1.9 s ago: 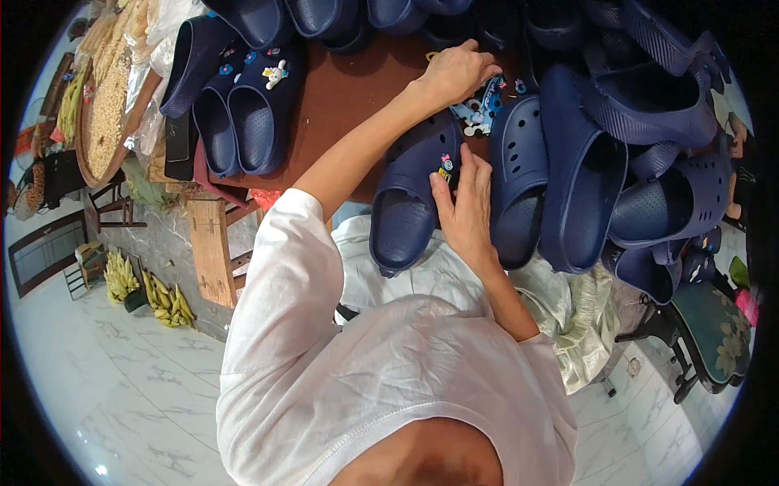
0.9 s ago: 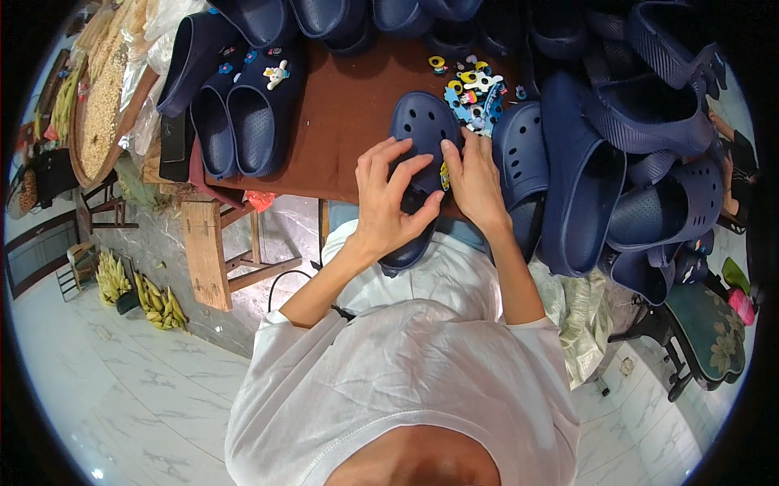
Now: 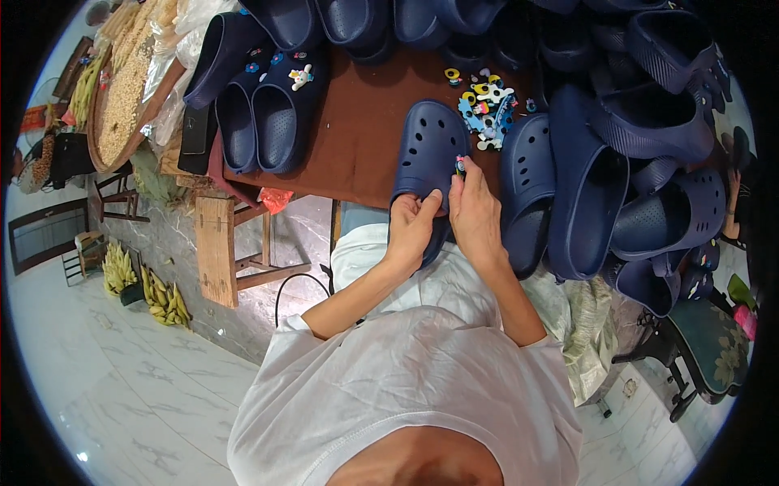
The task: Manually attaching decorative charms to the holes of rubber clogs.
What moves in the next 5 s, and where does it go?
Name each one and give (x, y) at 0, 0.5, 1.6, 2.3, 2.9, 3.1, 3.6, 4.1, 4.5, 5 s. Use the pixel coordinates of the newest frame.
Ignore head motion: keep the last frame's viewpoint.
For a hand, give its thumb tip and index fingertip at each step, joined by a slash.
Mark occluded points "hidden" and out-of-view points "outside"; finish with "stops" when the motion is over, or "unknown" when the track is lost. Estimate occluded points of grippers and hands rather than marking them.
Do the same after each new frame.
navy rubber clog: (426, 180) (427, 180) (427, 176) (430, 179) (429, 181) (429, 180) (423, 176) (424, 183) (398, 113) outside
yellow and black charm: (457, 176) (456, 172) (494, 144) hidden hidden hidden hidden hidden hidden hidden
left hand: (440, 189)/(444, 178) (438, 185)/(443, 177) (442, 201)/(439, 183) (439, 178)/(447, 159) (428, 169)/(437, 155) (425, 169)/(435, 157) (442, 177)/(442, 160) (408, 192)/(401, 149) (366, 129)/(358, 79) outside
right hand: (453, 179)/(466, 160) (469, 176)/(466, 171) (503, 133)/(485, 127) (475, 141)/(477, 133) (447, 153)/(466, 155) (461, 150)/(469, 156) (508, 124)/(527, 116) (442, 229)/(464, 189) (430, 227)/(454, 179) (460, 217)/(462, 195)

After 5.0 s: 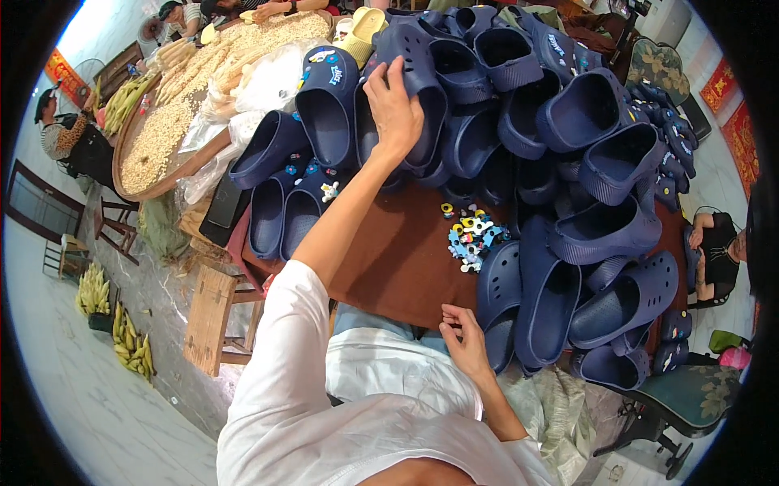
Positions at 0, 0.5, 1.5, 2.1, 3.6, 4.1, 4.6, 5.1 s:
navy rubber clog: (411, 91) (411, 91) (415, 155) stops
navy rubber clog: (267, 146) (267, 146) (268, 148) (277, 217) (420, 295) (414, 294) stops
blue flower charm: hidden hidden hidden (269, 208) (445, 264) (465, 255) hidden hidden
white cartoon dog charm: hidden hidden hidden (300, 183) (443, 241) stops
left hand: (409, 97)/(398, 60) (436, 130)/(411, 82) (280, 144)/(273, 131) (257, 252)/(248, 241) (434, 249)/(442, 235) (438, 267)/(441, 259) (448, 257)/(443, 253) (444, 253)/(447, 237)
right hand: (443, 325)/(446, 307) (446, 320)/(445, 305) (445, 319)/(444, 306) (440, 317)/(439, 303) (441, 266)/(453, 265) (480, 253)/(463, 250) (436, 273)/(444, 261) (442, 260)/(445, 263)

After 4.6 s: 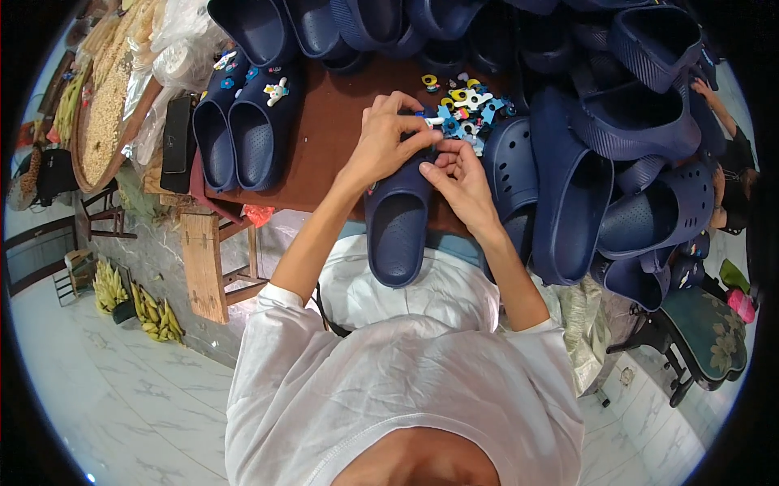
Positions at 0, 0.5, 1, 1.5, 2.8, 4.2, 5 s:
left hand: (438, 142)/(430, 137) (432, 138)/(433, 117) (417, 152)/(412, 101) (416, 152)/(415, 103) (408, 146)/(370, 137) (387, 126)/(384, 143) (374, 115)/(373, 139)
right hand: (424, 164)/(434, 147) (431, 146)/(436, 149) (412, 133)/(445, 114) (413, 133)/(445, 116) (424, 162)/(426, 146) (431, 166)/(421, 156) (427, 173)/(420, 160)

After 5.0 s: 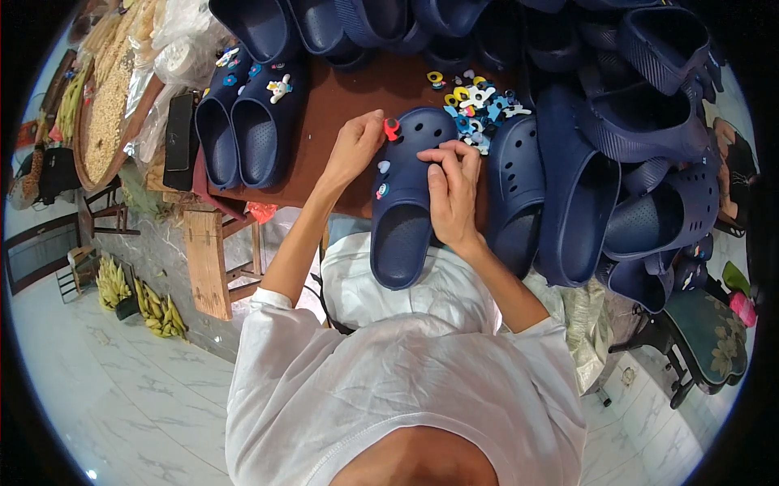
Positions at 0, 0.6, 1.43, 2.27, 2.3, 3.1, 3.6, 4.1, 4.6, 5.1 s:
left hand: (380, 112)/(379, 136) (478, 102)/(474, 91) (389, 189)/(375, 190) (449, 93)/(448, 87) (458, 92)/(459, 85) (396, 165)/(367, 173) (388, 160)/(373, 166) (365, 147)/(364, 156) (503, 120)/(497, 98) (448, 102)/(446, 89)
right hand: (433, 171)/(427, 157) (412, 206)/(428, 166) (407, 207)/(426, 165) (408, 207)/(426, 165) (408, 207)/(427, 165) (408, 207)/(427, 165) (408, 207)/(426, 164) (411, 206)/(428, 165) (420, 207)/(434, 165) (418, 209)/(432, 168)

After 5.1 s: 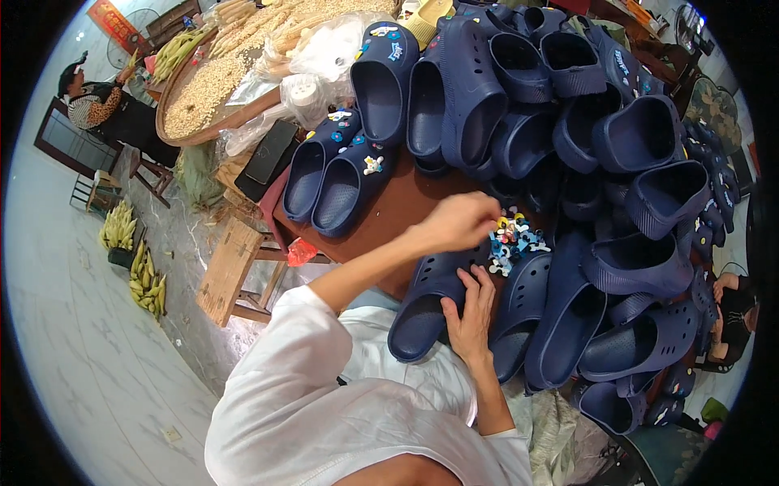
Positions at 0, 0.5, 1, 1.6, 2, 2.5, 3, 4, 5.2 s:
navy rubber clog: (432, 295) (443, 285) (442, 286) (502, 290) (667, 326) (668, 319) (672, 314) (674, 305) (674, 305)
navy rubber clog: (383, 79) (382, 78) (383, 78) (326, 144) (413, 228) (440, 268) (437, 266) (435, 271) (436, 273)
blue and white lettering charm: hidden hidden hidden hidden (436, 210) (467, 262) (465, 266) (468, 258) (507, 243)
round yellow charm: hidden hidden hidden hidden (391, 176) (432, 229) (429, 239) (427, 239) hidden
blue flower charm: hidden hidden hidden hidden (408, 169) (445, 222) (438, 229) (435, 229) hidden
white cartoon dog charm: (382, 30) (388, 32) (393, 34) (424, 93) (456, 166) (481, 221) (466, 219) stops
blue flower charm: hidden hidden hidden hidden (461, 176) (484, 235) (474, 235) stops
left hand: (491, 224)/(493, 215) (391, 133)/(387, 108) (367, 130)/(366, 112) (307, 228)/(305, 204) (364, 318)/(374, 305) (391, 343)/(407, 331) (404, 348)/(417, 334) (448, 242)/(429, 218) (437, 212)/(429, 218)
right hand: (442, 299)/(463, 271) (433, 320)/(474, 292) (431, 326)/(456, 311) (469, 369)/(499, 344) (653, 351)/(659, 339) (657, 350)/(660, 333) (635, 345)/(662, 345) (457, 265)/(475, 266) (517, 259)/(509, 249)

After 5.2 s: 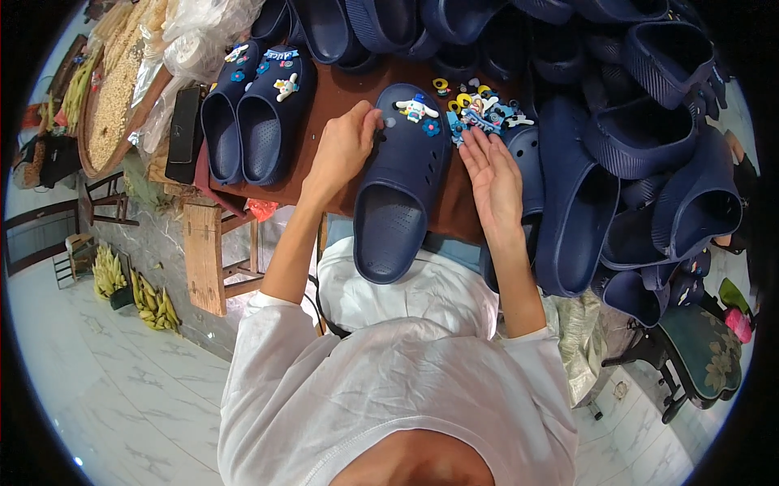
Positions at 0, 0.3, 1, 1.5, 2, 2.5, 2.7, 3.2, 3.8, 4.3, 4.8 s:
white cartoon dog charm: (416, 109) (416, 109) (416, 109) (416, 107) (415, 108) (455, 114) hidden hidden hidden hidden hidden
left hand: (379, 111)/(373, 121) (425, 89)/(416, 94) (406, 120)/(375, 105) (404, 117)/(382, 106) (383, 114)/(380, 105) (386, 111)/(383, 103) (405, 93)/(403, 87) (486, 85)/(480, 80) (416, 176)/(411, 152) (415, 172)/(410, 155) (406, 198)/(401, 161)
right hand: (496, 141)/(483, 130) (442, 195)/(439, 178) (448, 167)/(447, 152) (425, 122)/(438, 97) (408, 115)/(424, 94) (447, 119)/(458, 106) (470, 120)/(486, 104) (426, 127)/(449, 117) (428, 124)/(444, 122) (449, 115)/(458, 116) (489, 114)/(501, 106)

